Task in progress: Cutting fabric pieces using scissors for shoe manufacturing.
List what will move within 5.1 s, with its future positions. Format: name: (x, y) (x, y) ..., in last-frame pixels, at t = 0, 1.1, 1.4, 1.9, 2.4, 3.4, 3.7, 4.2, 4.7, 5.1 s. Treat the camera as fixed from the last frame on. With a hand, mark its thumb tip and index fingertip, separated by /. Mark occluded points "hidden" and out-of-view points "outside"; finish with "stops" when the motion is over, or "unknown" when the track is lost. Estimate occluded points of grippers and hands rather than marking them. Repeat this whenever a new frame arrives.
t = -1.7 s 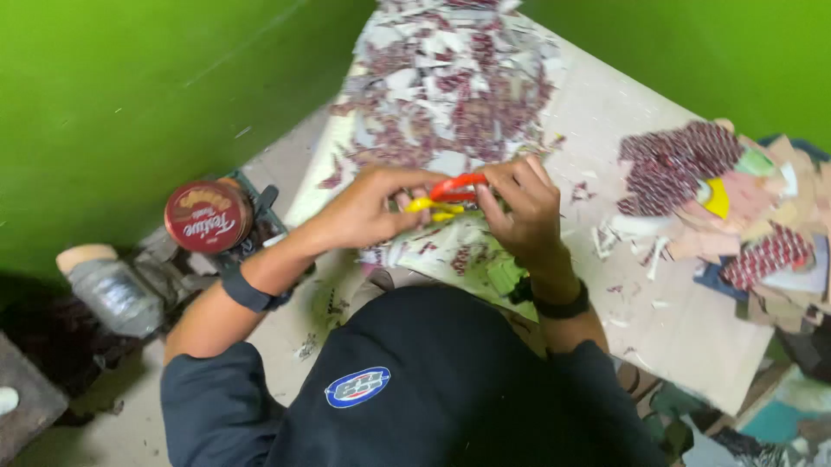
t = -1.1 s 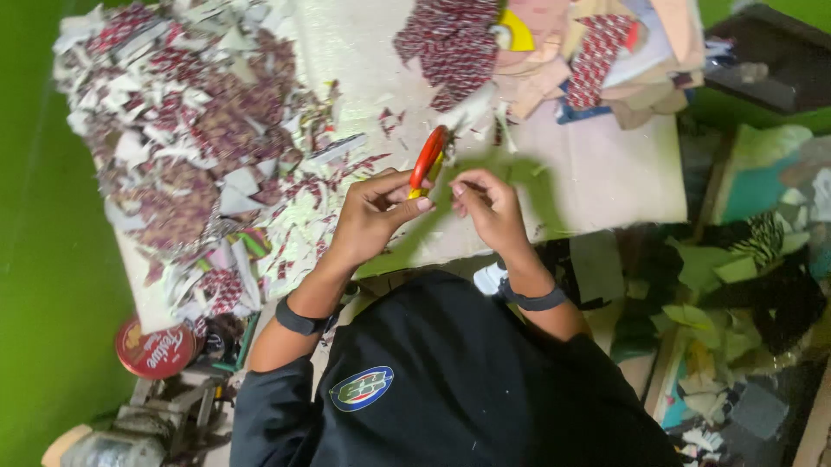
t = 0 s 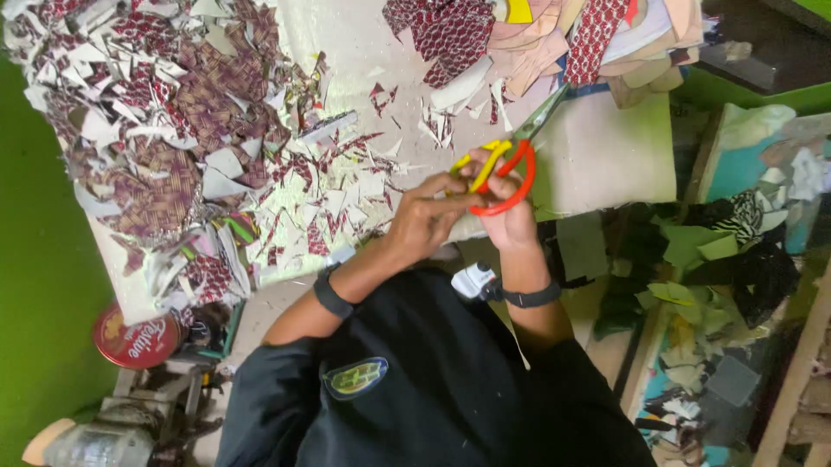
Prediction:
red and yellow handled scissors: (515, 145) (582, 135) (577, 150) (572, 181) (563, 172) (530, 102) (455, 133) (411, 184) (410, 196) (416, 178)
pink curved pattern template: (532, 67) (532, 67) (532, 67) (532, 67) (512, 67) (482, 97) (422, 158) (370, 203) (363, 201) (361, 183)
left hand: (463, 208)/(480, 195) (452, 98)/(464, 97) (455, 81)/(460, 76) (474, 106)/(480, 66) (476, 101)/(481, 72) (460, 139)/(452, 125) (419, 193)/(407, 180) (374, 199)/(364, 178) (363, 187)/(355, 181) (358, 175)/(352, 162)
right hand: (494, 187)/(478, 160) (570, 161)/(559, 160) (567, 170)/(554, 170) (564, 194)/(553, 195) (555, 188)/(546, 189) (507, 137)/(508, 128) (429, 176)/(439, 158) (390, 221)/(402, 210) (382, 224)/(396, 221) (394, 205)/(398, 198)

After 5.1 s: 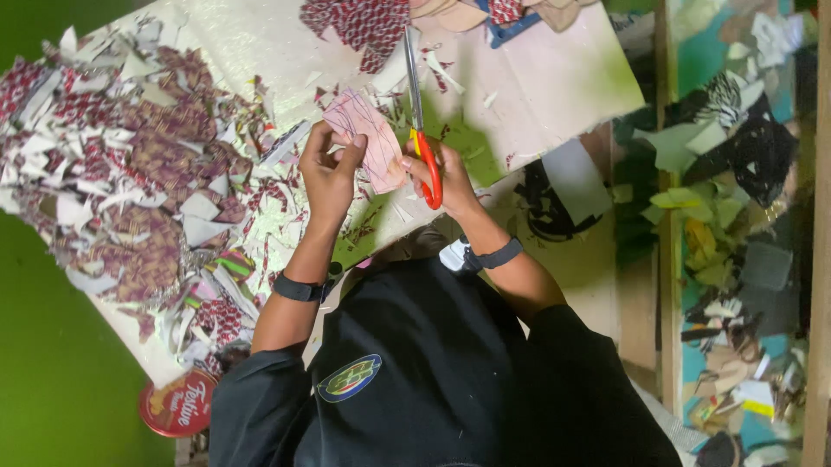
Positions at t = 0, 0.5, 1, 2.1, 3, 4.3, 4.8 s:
red and yellow handled scissors: (418, 127) (388, 130) (400, 113) (321, 121) (334, 141) (427, 103) (412, 117)
pink curved pattern template: (367, 140) (380, 148) (370, 144) (243, 208) (275, 202) (328, 138) (332, 142)
left hand: (360, 139)/(350, 127) (368, 156)/(358, 153) (352, 163)/(345, 154) (234, 242)/(231, 229) (294, 182)/(286, 168) (306, 146)/(298, 130) (309, 148)/(301, 133)
right hand: (405, 161)/(407, 154) (395, 169)/(393, 152) (401, 152)/(401, 140) (330, 171)/(330, 155) (341, 181)/(342, 160) (434, 120)/(420, 131) (415, 139)/(408, 144)

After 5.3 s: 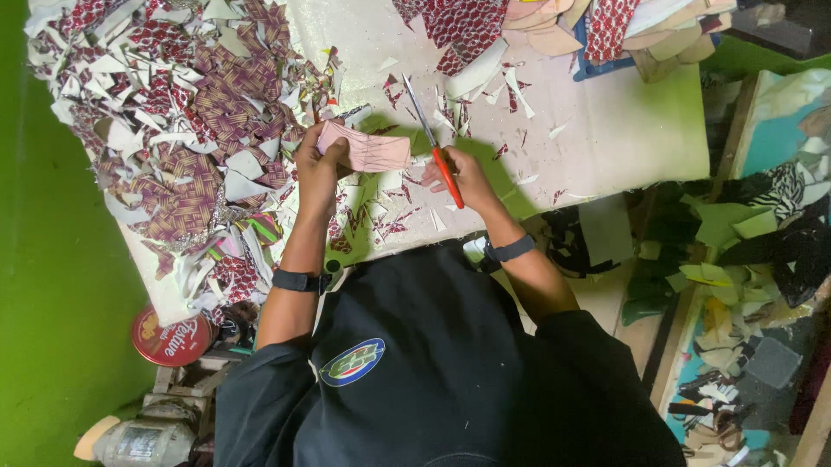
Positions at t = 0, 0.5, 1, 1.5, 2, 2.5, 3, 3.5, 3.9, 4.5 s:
red and yellow handled scissors: (432, 143) (426, 148) (414, 133) (410, 139) (399, 134) (397, 138) (390, 138) (391, 136) (383, 139) (337, 165)
pink curved pattern template: (366, 149) (362, 148) (373, 165) (368, 167) (369, 168) (371, 171) (369, 166) (366, 159) (360, 165) (360, 165)
left hand: (343, 139)/(341, 123) (342, 147)/(338, 130) (355, 159)/(353, 135) (350, 161)/(347, 139) (351, 170)/(341, 165) (347, 172)/(337, 160) (350, 176)/(331, 157) (351, 175)/(327, 147) (344, 189)/(334, 163) (404, 192)/(406, 170)
right hand: (429, 168)/(431, 167) (422, 173)/(429, 171) (406, 165)/(413, 159) (405, 171)/(412, 161) (398, 159)/(404, 148) (399, 153)/(410, 148) (412, 163)/(418, 156) (411, 164)/(419, 148) (423, 178)/(428, 165) (503, 254)/(514, 241)

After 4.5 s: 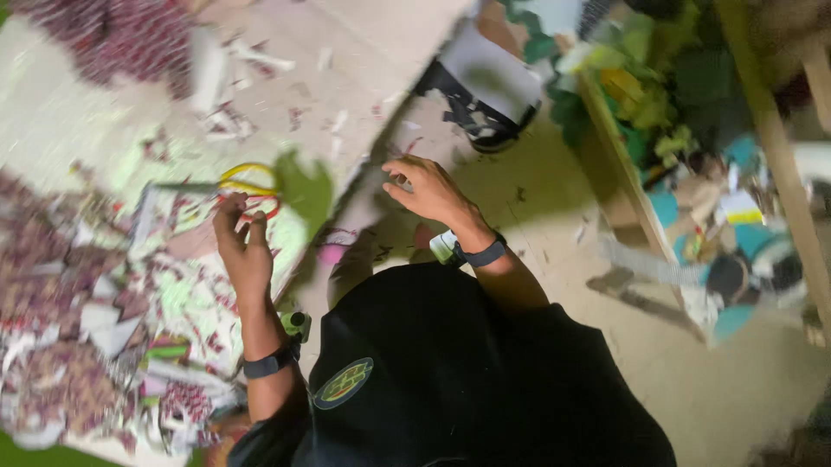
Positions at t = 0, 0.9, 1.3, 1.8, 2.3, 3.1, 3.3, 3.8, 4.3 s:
left hand: (259, 215)/(243, 196) (711, 184)/(725, 172) outside outside outside outside outside outside outside
right hand: (386, 186)/(387, 166) outside outside unknown

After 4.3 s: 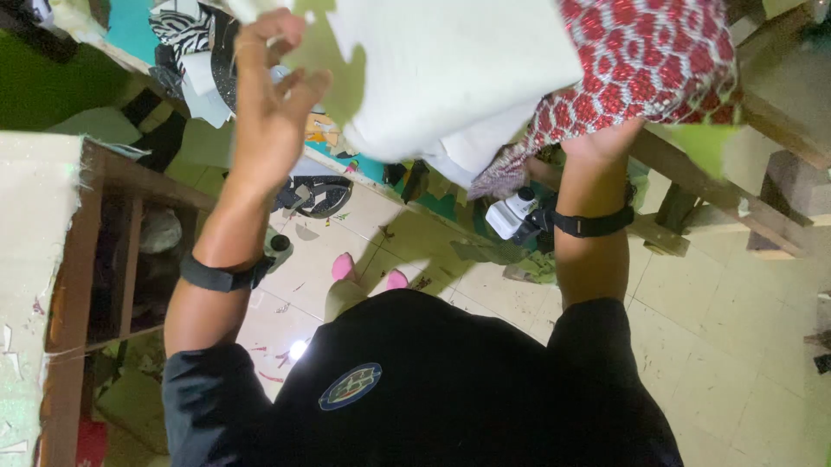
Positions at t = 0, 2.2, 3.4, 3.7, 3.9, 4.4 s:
red patterned fabric with white backing: (500, 71) (193, 296) (193, 296) (193, 296) (193, 296) hidden
multicolored striped fabric: hidden hidden hidden (66, 105) (69, 158) (160, 308)
left hand: (321, 82)/(293, 32) (425, 22)/(458, 43) unknown

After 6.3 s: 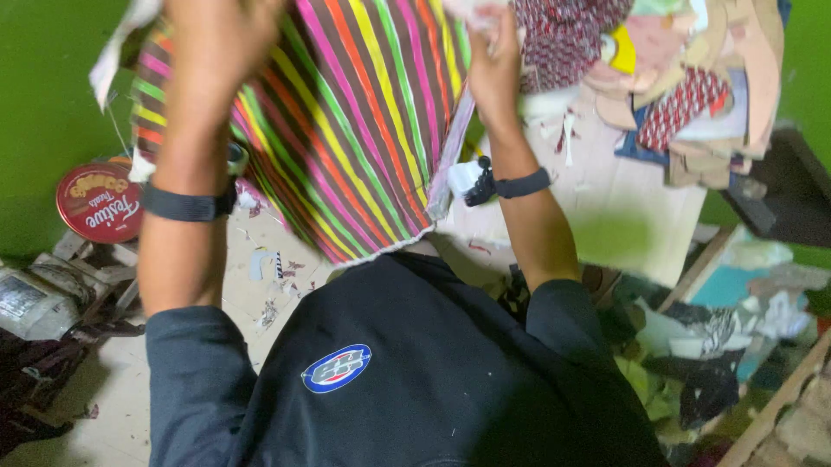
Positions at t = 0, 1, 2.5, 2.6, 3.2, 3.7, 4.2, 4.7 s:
pink curved pattern template: hidden hidden hidden hidden (430, 138) (433, 148) (451, 152) (537, 189)
multicolored striped fabric: (338, 117) (335, 123) (318, 67) (325, 70) (307, 47) (313, 40) (320, 38) (374, 67)
right hand: (469, 33)/(476, 14) (469, 96)/(467, 92) (429, 118)/(423, 82) (433, 117)/(430, 79) (441, 145)/(442, 132) (429, 172)/(443, 145) (437, 172)/(458, 143) (514, 182)/(517, 175)

